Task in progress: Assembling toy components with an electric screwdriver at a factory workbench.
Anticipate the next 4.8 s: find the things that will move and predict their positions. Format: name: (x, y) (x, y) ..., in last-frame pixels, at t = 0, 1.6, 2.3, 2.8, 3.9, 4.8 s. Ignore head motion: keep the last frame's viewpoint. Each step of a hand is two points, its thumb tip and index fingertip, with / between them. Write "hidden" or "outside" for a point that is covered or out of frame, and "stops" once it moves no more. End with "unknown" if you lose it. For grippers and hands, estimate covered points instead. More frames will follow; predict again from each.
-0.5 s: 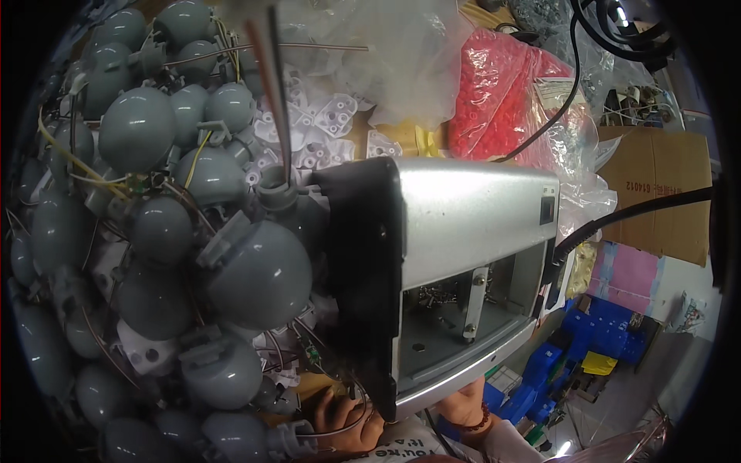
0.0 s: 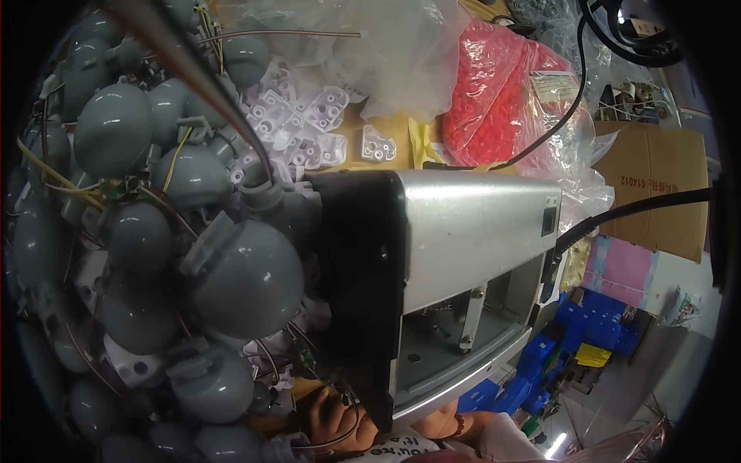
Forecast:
black electric screwdriver: (548, 278) (548, 278) (548, 278) (548, 278) (548, 278) (489, 308)
thin metal tweezers: hidden (554, 330) hidden hidden (557, 297) hidden
left hand: (367, 415)/(364, 411) (364, 405)/(364, 395) (365, 400)/(364, 389) (366, 403)/(368, 393) (353, 391)/(351, 378) (351, 392)/(349, 382)
right hand: (412, 395)/(400, 390) (571, 370)/(577, 365) (536, 276)/(527, 270) (530, 288)/(531, 283) (560, 331)/(565, 322) (466, 294)/(465, 268)

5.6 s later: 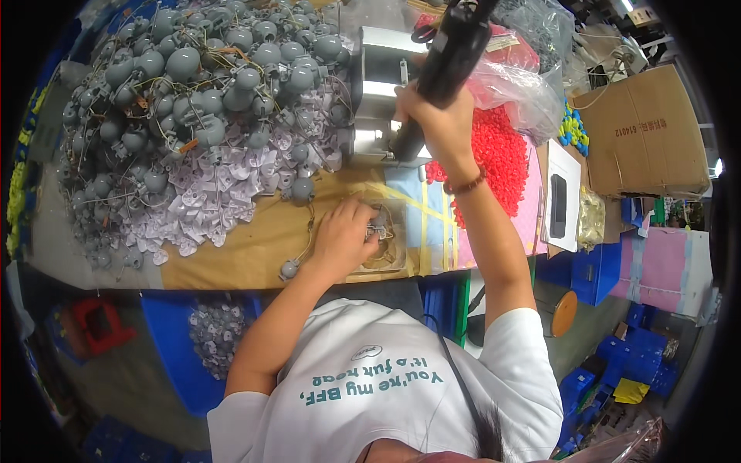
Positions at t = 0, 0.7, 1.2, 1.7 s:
black electric screwdriver: (441, 75) (448, 81) (455, 186) (453, 204)
right hand: (398, 97)/(409, 69) (407, 88)/(414, 80) (392, 199)/(406, 189) (394, 219)/(408, 188)

